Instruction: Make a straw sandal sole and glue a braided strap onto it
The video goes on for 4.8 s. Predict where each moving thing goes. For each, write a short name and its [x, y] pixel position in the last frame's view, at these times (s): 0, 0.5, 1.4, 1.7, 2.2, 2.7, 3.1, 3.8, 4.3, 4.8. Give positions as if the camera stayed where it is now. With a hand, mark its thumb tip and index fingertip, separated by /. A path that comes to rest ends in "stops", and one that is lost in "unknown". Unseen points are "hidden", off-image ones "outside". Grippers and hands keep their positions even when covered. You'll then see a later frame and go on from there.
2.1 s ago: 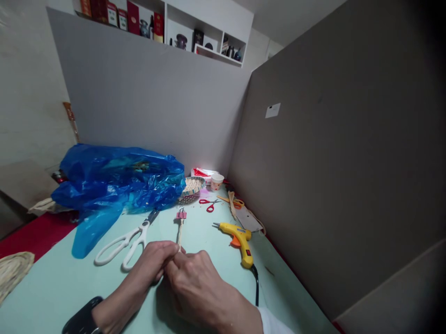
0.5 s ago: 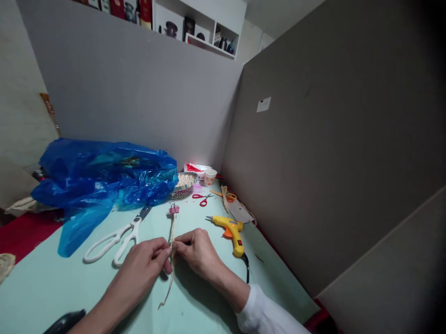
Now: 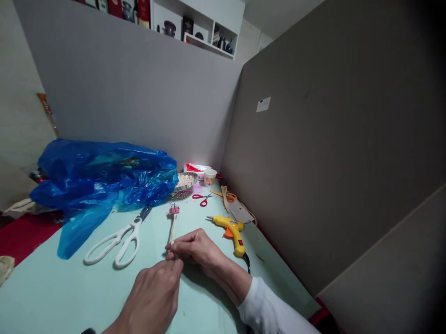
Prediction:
left hand: [178, 273]/[182, 281] [179, 240]/[174, 253] unknown
right hand: [171, 248]/[167, 255] [174, 250]/[167, 261] [172, 249]/[166, 256] [175, 247]/[169, 258] [171, 250]/[173, 260] [173, 252]/[168, 260] [170, 255]/[167, 259] [171, 252]/[169, 257] [173, 252]/[168, 255] [176, 258]/[175, 260]

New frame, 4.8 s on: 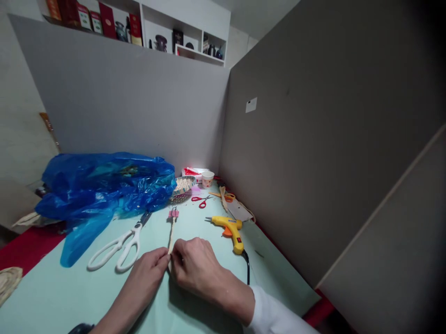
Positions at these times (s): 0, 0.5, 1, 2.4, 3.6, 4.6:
braided straw strap: [171, 241] [167, 241] [164, 248] [167, 245] [173, 244] [175, 236]
right hand: [175, 259]/[175, 262] [158, 296]/[155, 285] [178, 250]/[171, 253] [172, 257]/[168, 267] [181, 256]/[172, 261] [188, 253]/[177, 259]

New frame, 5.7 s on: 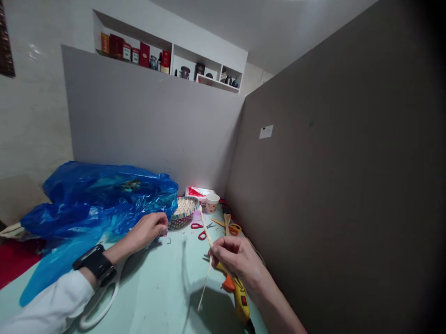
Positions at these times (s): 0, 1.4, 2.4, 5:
braided straw strap: [210, 240] [172, 283] [164, 331] [120, 283]
yellow hot glue gun: [236, 287] [236, 287] [236, 287] [232, 278]
left hand: [172, 224]/[172, 220] [174, 240]/[171, 238] [166, 324]/outside [128, 274]/[126, 282]
right hand: [210, 249]/[209, 261] [187, 302]/[188, 312] outside [235, 295]/[233, 292]

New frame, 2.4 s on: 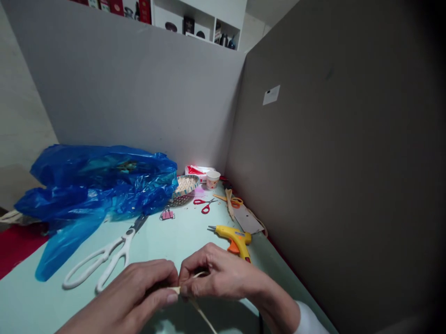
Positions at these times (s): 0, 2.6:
braided straw strap: [176, 290] [127, 255]
left hand: [178, 285]/[171, 303] [133, 247]/[133, 254]
right hand: [183, 298]/[188, 301] [239, 257]/[237, 254]

